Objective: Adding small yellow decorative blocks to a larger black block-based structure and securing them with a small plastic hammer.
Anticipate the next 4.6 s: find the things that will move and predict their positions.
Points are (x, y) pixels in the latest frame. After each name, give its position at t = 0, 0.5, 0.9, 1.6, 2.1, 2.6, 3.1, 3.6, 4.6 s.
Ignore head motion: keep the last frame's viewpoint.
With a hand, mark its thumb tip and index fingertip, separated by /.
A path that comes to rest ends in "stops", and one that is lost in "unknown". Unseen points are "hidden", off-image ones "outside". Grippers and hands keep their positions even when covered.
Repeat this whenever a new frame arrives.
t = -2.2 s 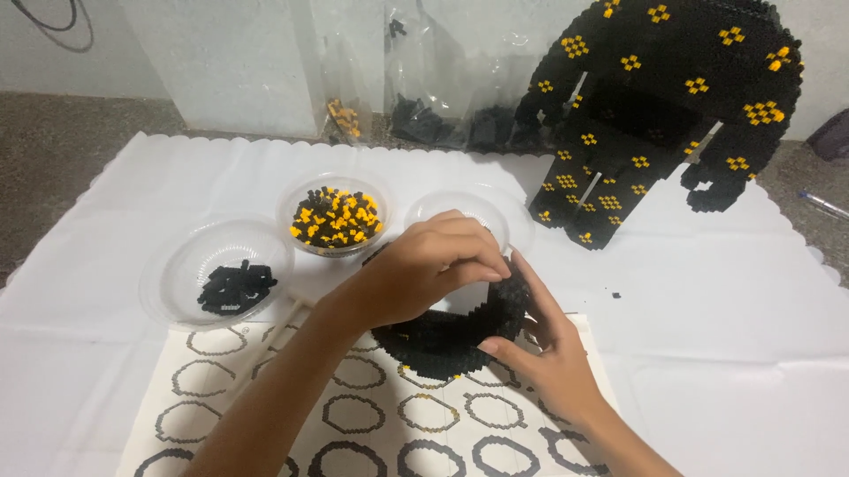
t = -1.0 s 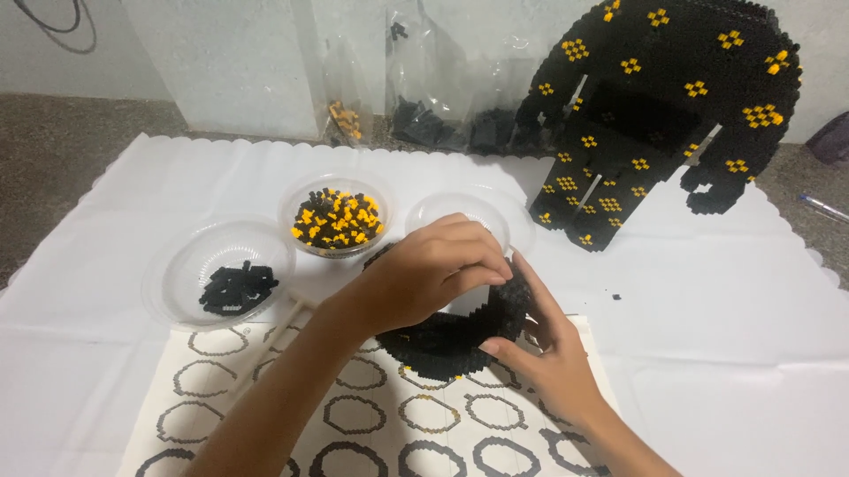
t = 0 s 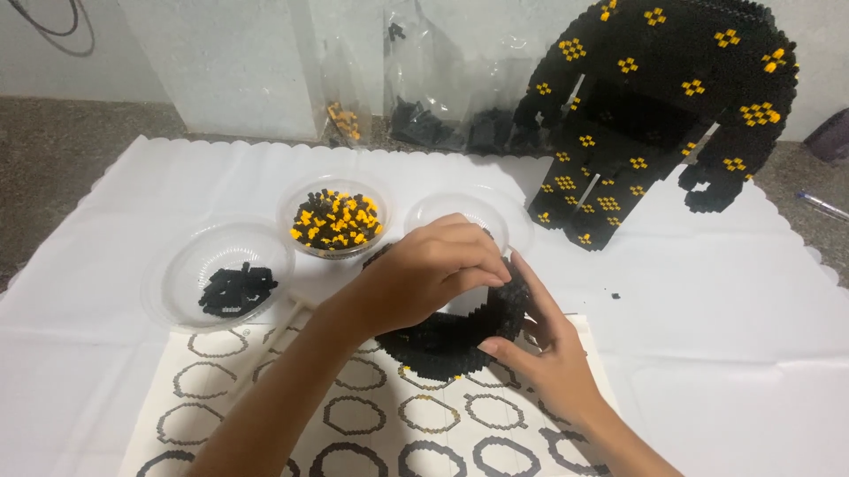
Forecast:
left hand: (494, 276)/(499, 281) (496, 272)/(498, 278) (495, 268)/(498, 277) (497, 275)/(500, 280) (495, 275)/(501, 280) (495, 273)/(500, 279) (494, 274)/(498, 279) (488, 274)/(493, 282) (481, 301)/(479, 284)
right hand: (482, 337)/(513, 253) (482, 335)/(513, 252) (483, 335)/(514, 251) (481, 335)/(514, 251) (482, 335)/(513, 251) (483, 336)/(514, 253) (482, 337)/(513, 252) (483, 337)/(514, 252) (470, 360)/(508, 269)

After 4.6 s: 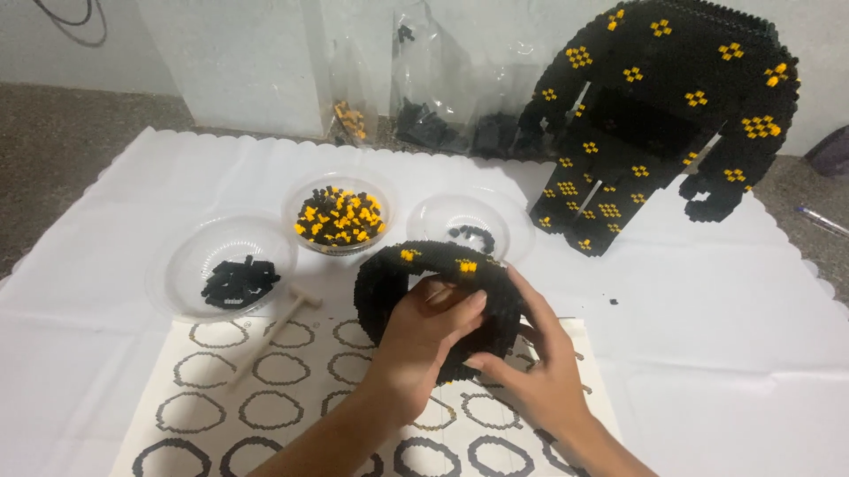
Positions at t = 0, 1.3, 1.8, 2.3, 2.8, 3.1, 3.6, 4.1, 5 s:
black ring-shaped block structure with yellow accents: (439, 309) (436, 310) (446, 306) (444, 306) (447, 310) (449, 311) (454, 308) stops
left hand: (481, 297)/(480, 281) (482, 315)/(470, 267) (475, 309)/(469, 272) (476, 310)/(466, 269) (471, 316)/(463, 286) (479, 313)/(482, 294) (380, 250)/(374, 225) (391, 260)/(397, 239) (392, 259)/(400, 240)
right hand: (468, 356)/(509, 268) (456, 375)/(502, 286) (460, 367)/(508, 282) (458, 367)/(509, 283) (462, 367)/(513, 277) (484, 339)/(511, 261) (492, 322)/(520, 251) (494, 324)/(524, 253) (490, 325)/(522, 246)

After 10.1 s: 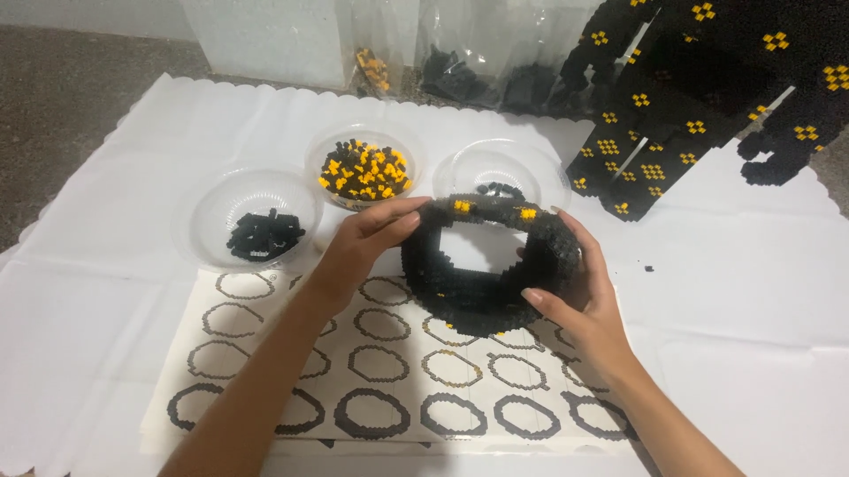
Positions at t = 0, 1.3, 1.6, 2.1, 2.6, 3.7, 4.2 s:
right hand: (525, 291)/(564, 210) (520, 292)/(559, 209) (523, 293)/(564, 210) (525, 294)/(564, 210) (524, 293)/(564, 210) (579, 276)/(561, 213) (573, 270)/(564, 215)

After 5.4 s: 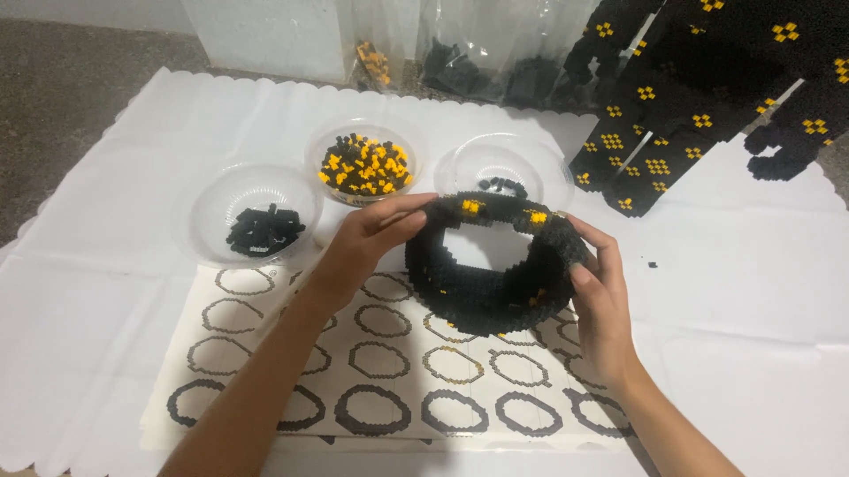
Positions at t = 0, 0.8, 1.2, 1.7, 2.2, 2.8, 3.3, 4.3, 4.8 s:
black ring-shaped block structure with yellow accents: (496, 264) (497, 264) (498, 269) (499, 268) (500, 265) (501, 264) (501, 265) (505, 279) (501, 271)
small yellow block: hidden hidden hidden hidden hidden hidden hidden (578, 243) (560, 235)
left hand: (425, 209)/(438, 191) (426, 210)/(439, 193) (428, 219)/(445, 198) (384, 165)/(387, 154) (353, 199)/(376, 183) (384, 165)/(395, 174) (383, 161)/(379, 178) (558, 229)/(570, 239) (549, 228)/(545, 230)
right hand: (576, 268)/(569, 216) (580, 265)/(572, 217) (571, 272)/(578, 210) (575, 265)/(565, 214) (575, 259)/(557, 219) (574, 258)/(558, 220) (574, 261)/(559, 220) (566, 270)/(576, 209) (548, 273)/(567, 210)

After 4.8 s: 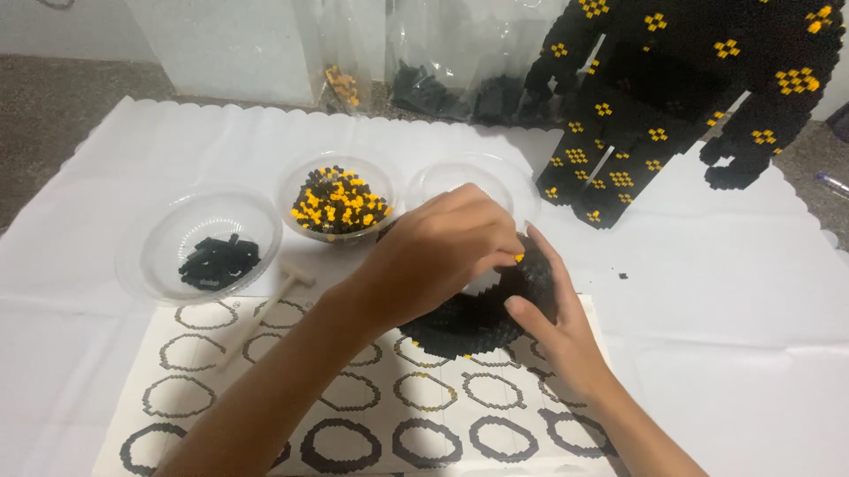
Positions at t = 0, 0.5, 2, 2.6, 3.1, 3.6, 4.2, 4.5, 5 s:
left hand: (508, 250)/(502, 254) (495, 249)/(508, 263) (499, 262)/(510, 264) (496, 253)/(503, 266) stops

